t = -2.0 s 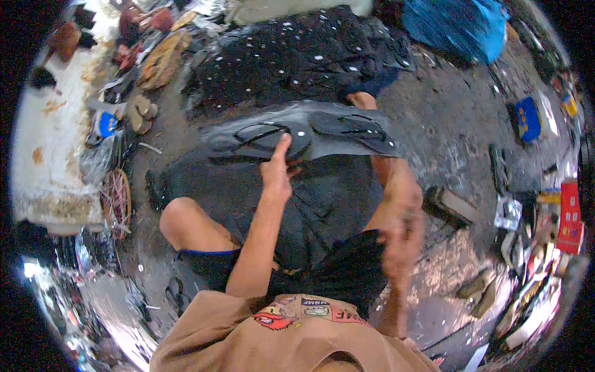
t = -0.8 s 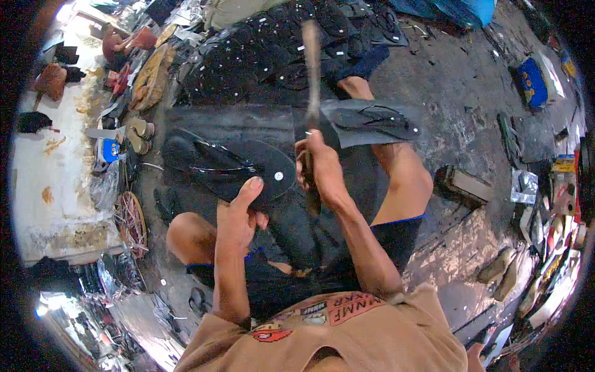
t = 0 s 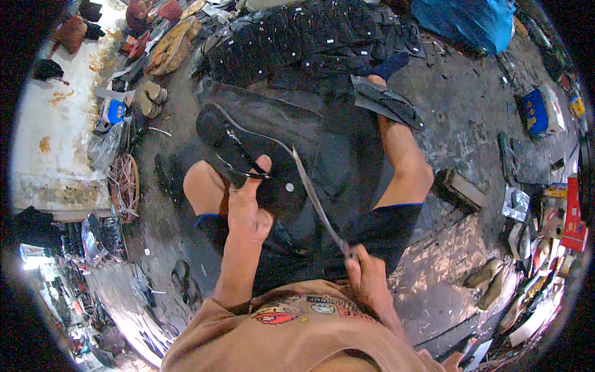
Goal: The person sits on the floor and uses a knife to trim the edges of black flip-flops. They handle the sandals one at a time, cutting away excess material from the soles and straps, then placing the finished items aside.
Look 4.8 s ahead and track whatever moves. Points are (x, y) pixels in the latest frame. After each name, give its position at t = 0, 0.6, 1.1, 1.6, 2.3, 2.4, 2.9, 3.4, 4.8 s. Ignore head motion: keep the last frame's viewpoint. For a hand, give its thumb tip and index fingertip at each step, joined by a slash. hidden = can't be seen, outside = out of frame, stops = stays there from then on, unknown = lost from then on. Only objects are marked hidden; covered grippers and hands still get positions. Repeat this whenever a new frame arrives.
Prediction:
long knife: (325, 219) (276, 179) (265, 179) (279, 163) (305, 130) (290, 208) (272, 191) (253, 116) (269, 189)
black flip-flop: (246, 156) (256, 190) (253, 191) (235, 195) (251, 247) (252, 252) (258, 250) (274, 243) (247, 184)
left hand: (264, 165)/(258, 156) (260, 201)/(258, 192) (265, 204)/(262, 194) (247, 202)/(244, 191) (219, 193)/(229, 184) (216, 201)/(227, 191) (244, 203)/(242, 191) (273, 206)/(270, 188) (273, 204)/(267, 191)
right hand: (345, 262)/(348, 255) (315, 234)/(320, 229) (311, 221)/(309, 215) (242, 147)/(241, 151) (311, 204)/(311, 190) (326, 245)/(321, 235) (316, 203)/(319, 196) (277, 153)/(280, 165) (312, 215)/(318, 209)

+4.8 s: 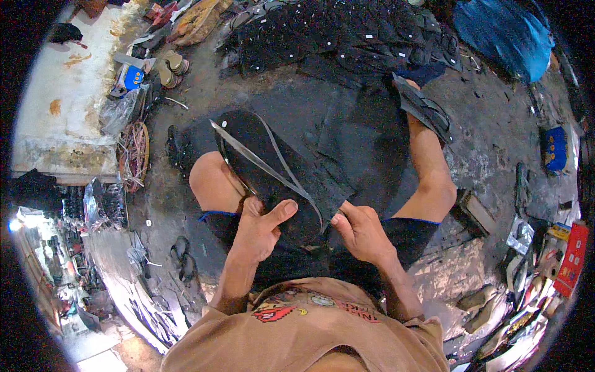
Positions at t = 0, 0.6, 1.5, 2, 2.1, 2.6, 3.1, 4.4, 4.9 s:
long knife: (288, 184) (293, 106) (318, 242) (269, 158) (330, 142) (494, 234) (473, 208) (496, 217) (381, 69)
black flip-flop: (265, 175) (262, 200) (274, 250) (288, 244) (267, 230) (185, 150) stops
black flip-flop: (426, 109) (426, 109) (426, 109) (426, 109) (426, 109) (426, 109) (428, 111) (362, 58) (280, 90)
left hand: (294, 203)/(288, 187) (292, 238)/(286, 221) (250, 199)/(265, 204) (266, 195)/(274, 198) (213, 170)/(225, 170) (166, 70)/(170, 63) (396, 86)/(390, 87) (366, 130)/(365, 98) (323, 144)/(315, 132)
right hand: (330, 218)/(336, 211) (301, 119)/(299, 137) (347, 277)/(350, 269) (301, 167)/(296, 162) (326, 148)/(319, 150) (490, 233)/(486, 230) (468, 223)/(464, 222) (488, 211)/(492, 206) (341, 152)/(355, 149)

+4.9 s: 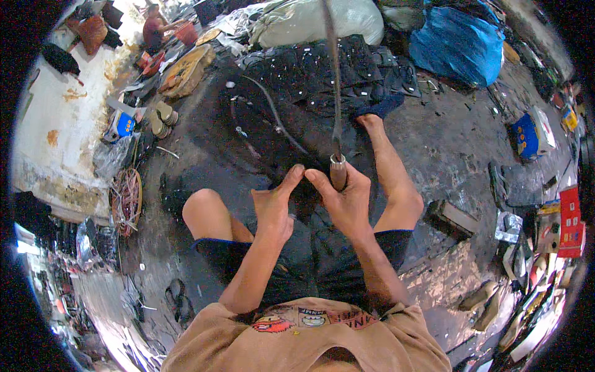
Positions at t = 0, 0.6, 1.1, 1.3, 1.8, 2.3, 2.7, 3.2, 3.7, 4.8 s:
long knife: (337, 107) (331, 229) (291, 195) (285, 189) (270, 180) (255, 131) (314, 111) (317, 158) (308, 262) (317, 126)
black flip-flop: (263, 128) (263, 149) (269, 164) (268, 165) (269, 167) (261, 172) (281, 179) (264, 250) (263, 252) (248, 174)
left hand: (298, 171)/(292, 164) (276, 176)/(281, 174) (283, 199)/(277, 189) (282, 201)/(278, 193) (279, 200)/(277, 194) (275, 213)/(270, 201) (282, 244)/(260, 218) (249, 218)/(233, 194) (243, 225)/(237, 214) (256, 176)/(257, 161)
right hand: (313, 176)/(325, 173) (351, 261)/(356, 258) (328, 231)/(334, 231) (321, 221)/(326, 221) (309, 208)/(313, 209) (288, 164)/(289, 158) (299, 143)/(291, 153) (321, 229)/(321, 216) (332, 290)/(335, 285) (323, 167)/(308, 165)

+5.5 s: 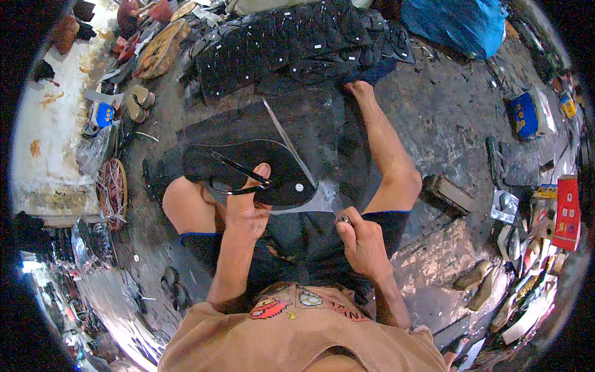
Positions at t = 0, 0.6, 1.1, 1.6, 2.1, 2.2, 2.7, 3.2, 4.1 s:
long knife: (309, 175) (274, 174) (285, 207) (255, 192) (205, 150) (212, 135) (291, 81) (304, 249) hidden
black flip-flop: (249, 172) (243, 189) (242, 199) (250, 214) (238, 218) (236, 214) (265, 206) (254, 265) (178, 169)
left hand: (264, 168)/(259, 161) (261, 194)/(255, 184) (263, 213)/(250, 201) (269, 227)/(252, 208) (261, 235)/(251, 217) (261, 244)/(252, 224) (264, 245)/(263, 231) (235, 222)/(252, 227) (236, 194)/(226, 177)
right hand: (337, 224)/(342, 218) (314, 229)/(315, 218) (321, 260)/(327, 250) (315, 246)/(310, 226) (255, 178)/(259, 169) (249, 149)/(255, 145) (276, 125)/(272, 134) (330, 277)/(332, 267) (354, 168)/(348, 171)

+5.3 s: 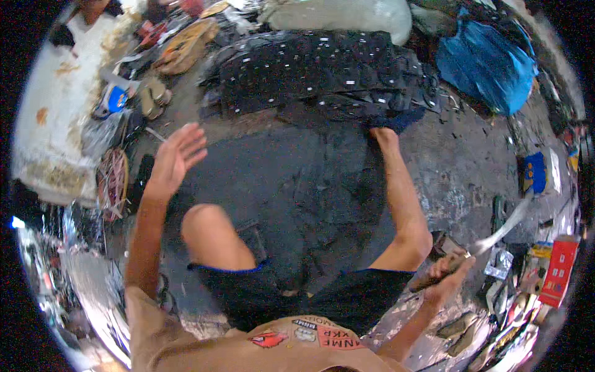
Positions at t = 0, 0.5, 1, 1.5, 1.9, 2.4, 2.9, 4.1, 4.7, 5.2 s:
long knife: (483, 244) (448, 272) (440, 181) (378, 234) (306, 265) (296, 184) (327, 143) (243, 234) (370, 202) (335, 264)
black flip-flop: (355, 105) (367, 106) (359, 173) (279, 211) (281, 205) (286, 219) (275, 230) (257, 297) (223, 230) (260, 226)
left hand: (185, 128)/(196, 128) (341, 96)/(335, 89) (288, 73)/(294, 45) (296, 230)/(278, 202) (276, 228)/(269, 205) (275, 232)/(283, 233) (280, 268)/(255, 236) (258, 264)/(257, 252) (253, 238)/(252, 220) (289, 244)/(284, 221)
right hand: (474, 256)/(457, 251) (451, 272)/(445, 275) (399, 219)/(402, 196) (371, 265)/(357, 257) (333, 310)/(337, 301) (314, 222)/(326, 220) (310, 180)/(305, 187) (295, 259)/(292, 237) (366, 234)/(352, 228) (348, 298)/(356, 293)

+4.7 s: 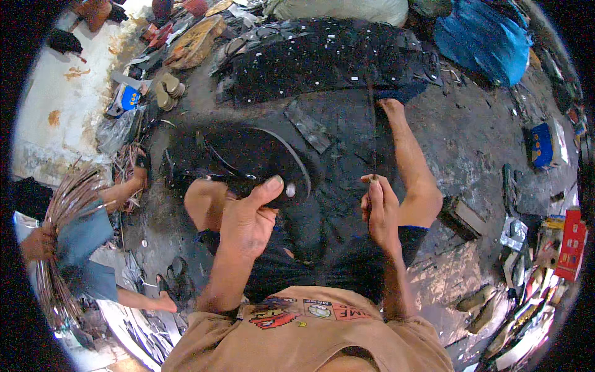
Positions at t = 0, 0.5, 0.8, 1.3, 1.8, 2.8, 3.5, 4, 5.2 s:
long knife: (374, 153) (348, 219) (320, 187) (299, 204) (279, 195) (305, 137) (286, 214) (280, 168) (301, 208)
black flip-flop: (240, 163) (271, 164) (276, 189) (274, 203) (268, 207) (278, 242) (261, 254) (259, 240) (272, 196)
left hand: (267, 176)/(266, 164) (300, 185)/(295, 168) (312, 225)/(304, 196) (284, 230)/(277, 220) (280, 238)/(275, 224) (285, 225)/(269, 193) (258, 213)/(260, 201) (238, 204)/(254, 187) (299, 227)/(285, 201)
right hand: (374, 183)/(362, 182) (364, 252)/(373, 249) (353, 226)/(360, 221) (334, 246)/(337, 245) (310, 224)/(317, 223) (280, 194)/(291, 182) (326, 234)/(331, 222) (309, 185)/(293, 157) (345, 233)/(350, 228)

